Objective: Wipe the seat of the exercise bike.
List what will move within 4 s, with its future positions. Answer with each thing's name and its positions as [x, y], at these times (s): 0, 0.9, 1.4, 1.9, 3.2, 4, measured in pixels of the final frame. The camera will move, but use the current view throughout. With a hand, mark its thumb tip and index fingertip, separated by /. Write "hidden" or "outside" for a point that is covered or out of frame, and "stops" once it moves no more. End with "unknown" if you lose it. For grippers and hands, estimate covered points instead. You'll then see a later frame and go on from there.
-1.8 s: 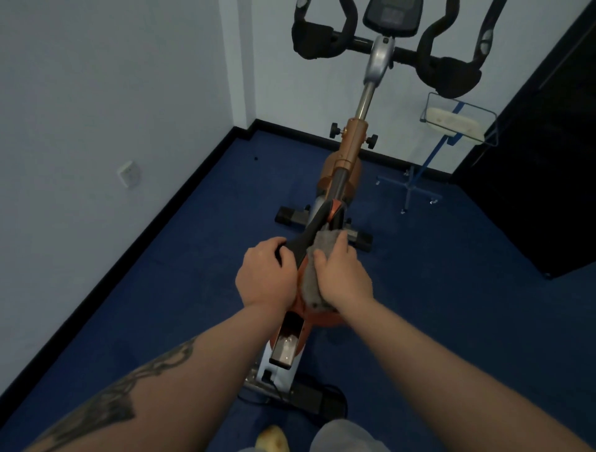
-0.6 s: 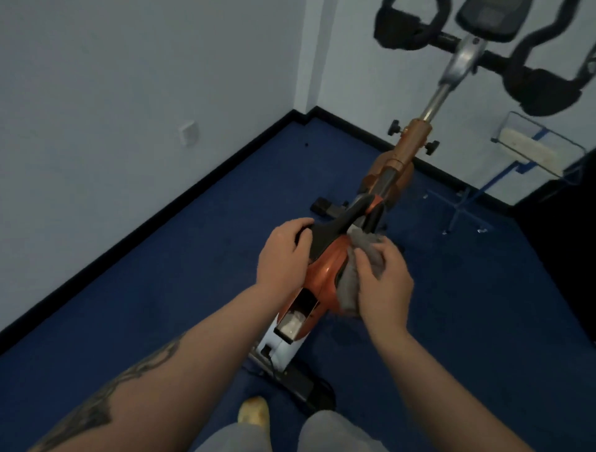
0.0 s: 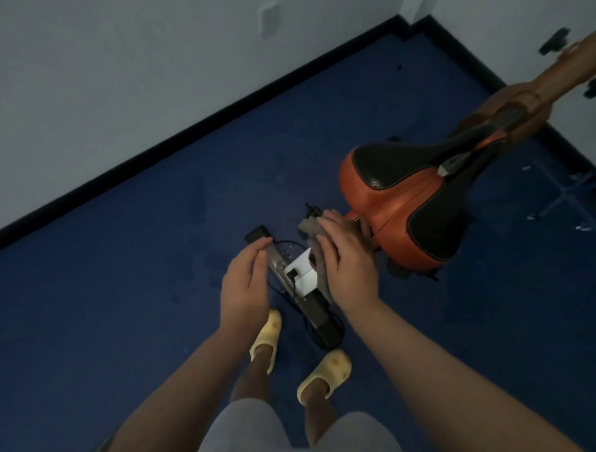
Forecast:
gray cleaning cloth: [320, 254] [312, 247] [318, 277] [309, 279] [412, 218] [419, 192]
left hand: [258, 253]/[268, 239] [250, 253]/[258, 241] [252, 253]/[262, 246] [252, 249]/[264, 243] [269, 136]/[291, 133] [403, 124]/[407, 147]
right hand: [324, 238]/[321, 223] [315, 215]/[317, 230] [299, 247]/[312, 254] [300, 252]/[312, 262] [462, 160]/[438, 185] [436, 175]/[465, 158]

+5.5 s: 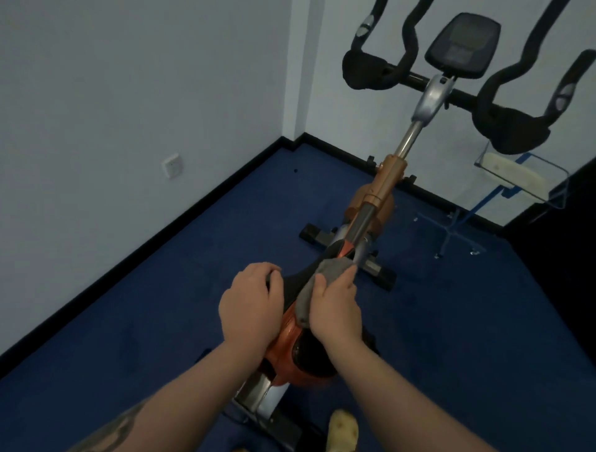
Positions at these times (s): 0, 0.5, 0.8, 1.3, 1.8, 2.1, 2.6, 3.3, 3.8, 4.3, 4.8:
gray cleaning cloth: [319, 285] [324, 281] [305, 298] [318, 295] [313, 263] [309, 268] [311, 278] [327, 268] [309, 284] [308, 296] [265, 312]
left hand: [272, 269]/[280, 270] [251, 286]/[249, 275] [259, 297]/[237, 288] [255, 295]/[245, 286] [255, 294]/[243, 285] [257, 295]/[243, 284] [255, 296]/[242, 285] [254, 294]/[242, 285] [253, 295]/[242, 285] [255, 294]/[241, 285] [284, 333]/[233, 330]
right hand: [323, 271]/[357, 260] [314, 270]/[308, 268] [293, 285]/[285, 278] [311, 287]/[288, 274] [317, 235]/[319, 222] [316, 243]/[326, 224] [310, 251]/[313, 258] [323, 246]/[323, 251] [303, 255]/[308, 265] [299, 276]/[291, 275] [249, 309]/[226, 301]

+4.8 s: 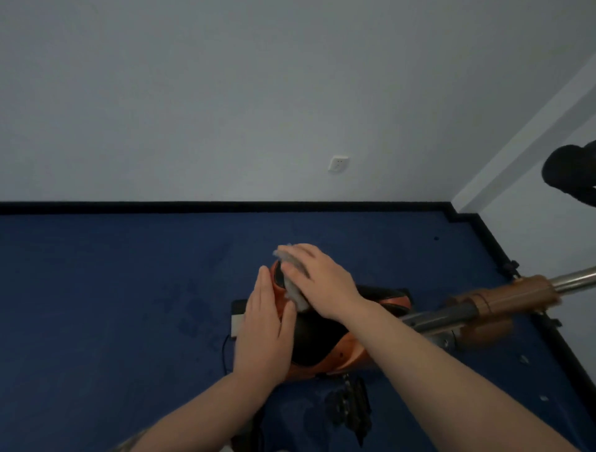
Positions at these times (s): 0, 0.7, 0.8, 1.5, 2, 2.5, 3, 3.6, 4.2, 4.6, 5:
gray cleaning cloth: [293, 278] [282, 275] [293, 288] [362, 288] [302, 301] [344, 314] [349, 307] [309, 321] [313, 307] [308, 310] [307, 312]
left hand: [290, 298]/[265, 263] [280, 299]/[269, 265] [279, 302]/[270, 266] [323, 270]/[344, 271] [319, 269]/[340, 273] [332, 275]/[334, 278] [331, 272]/[346, 277] [331, 273]/[343, 278] stops
right hand: [285, 262]/[279, 248] [278, 262]/[268, 251] [285, 289]/[275, 262] [354, 277]/[382, 268] [283, 295]/[325, 292] [350, 310]/[371, 330] [349, 299]/[385, 319] [312, 312]/[351, 325] [308, 296]/[354, 306] [301, 301]/[350, 310] [300, 301]/[348, 311]

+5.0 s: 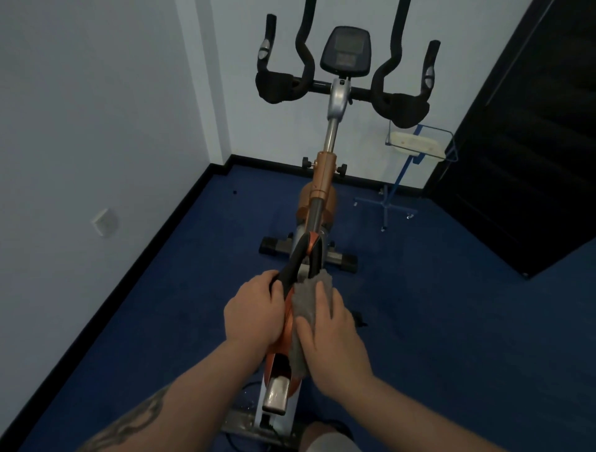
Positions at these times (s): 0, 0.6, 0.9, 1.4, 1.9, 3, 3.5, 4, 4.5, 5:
gray cleaning cloth: [306, 312] [306, 286] [304, 294] [301, 287] [307, 319] [288, 283] [270, 307] [269, 314] [277, 300] [262, 305]
left hand: [273, 278]/[279, 272] [273, 278]/[279, 272] [274, 277]/[280, 273] [273, 278]/[278, 274] [273, 278]/[278, 274] [243, 292]/[247, 286] [272, 320]/[237, 324] [278, 335]/[247, 339] stops
right hand: [296, 314]/[318, 276] [303, 279]/[323, 255] [299, 288]/[305, 262] [294, 283]/[303, 258] [299, 319]/[325, 282] [271, 265]/[274, 267] [258, 294]/[242, 291] [265, 314]/[230, 321] [271, 304]/[239, 310] [248, 291]/[237, 298]

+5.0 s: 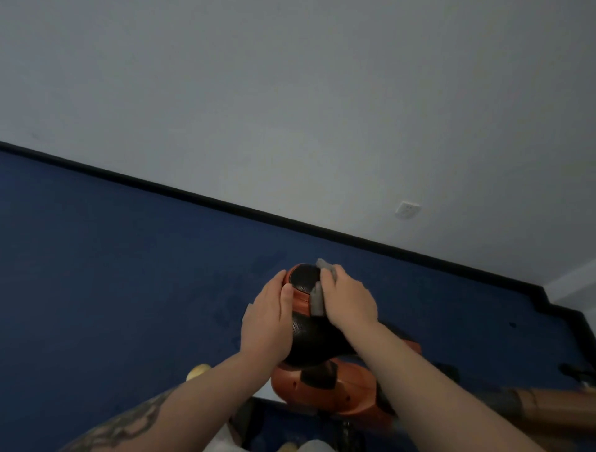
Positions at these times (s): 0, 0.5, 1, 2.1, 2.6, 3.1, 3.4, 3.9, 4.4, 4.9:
gray cleaning cloth: [320, 288] [311, 295] [309, 291] [321, 299] [315, 285] [325, 299] [348, 321] [351, 320] [346, 316] [318, 315]
left hand: [287, 283]/[288, 269] [285, 285]/[287, 270] [284, 284]/[289, 265] [289, 286]/[298, 267] [293, 288]/[300, 266] [294, 288]/[302, 267] [297, 289]/[304, 267] [312, 299]/[323, 283] [307, 302]/[325, 288] [331, 268]/[341, 279]
right hand: [327, 267]/[326, 268] [306, 298]/[308, 265] [309, 285]/[311, 257] [318, 291]/[327, 264] [320, 266]/[325, 266] [324, 292]/[331, 272] [360, 298]/[363, 304] [348, 316]/[354, 298] [345, 312]/[372, 299] [317, 306]/[357, 310]

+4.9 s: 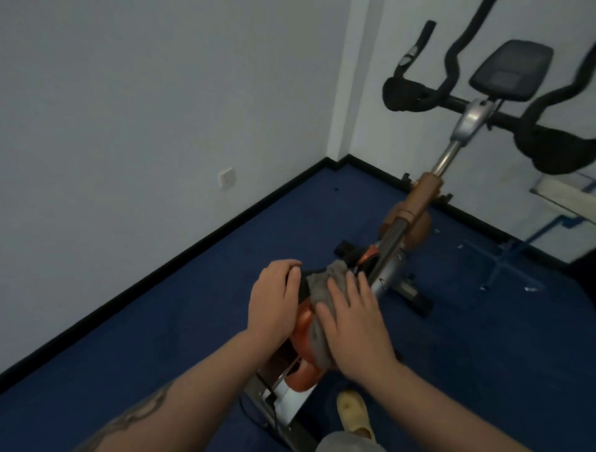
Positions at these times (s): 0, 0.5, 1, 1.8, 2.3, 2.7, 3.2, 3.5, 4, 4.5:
gray cleaning cloth: [325, 303] [330, 285] [334, 307] [330, 316] [333, 305] [333, 309] [357, 254] [322, 287] [317, 286] [288, 304]
left hand: [294, 266]/[302, 265] [292, 267]/[303, 267] [296, 275]/[301, 263] [296, 277]/[302, 265] [296, 277]/[302, 265] [296, 276]/[302, 266] [294, 277]/[301, 266] [290, 276]/[295, 266] [282, 293]/[258, 285] [314, 321]/[266, 315]
right hand: [324, 299]/[334, 269] [326, 279]/[350, 261] [332, 295]/[359, 282] [325, 306]/[359, 289] [326, 294]/[364, 282] [326, 297]/[361, 282] [350, 241]/[362, 240] [308, 267]/[307, 273] [307, 280]/[289, 271] [285, 308]/[259, 311]

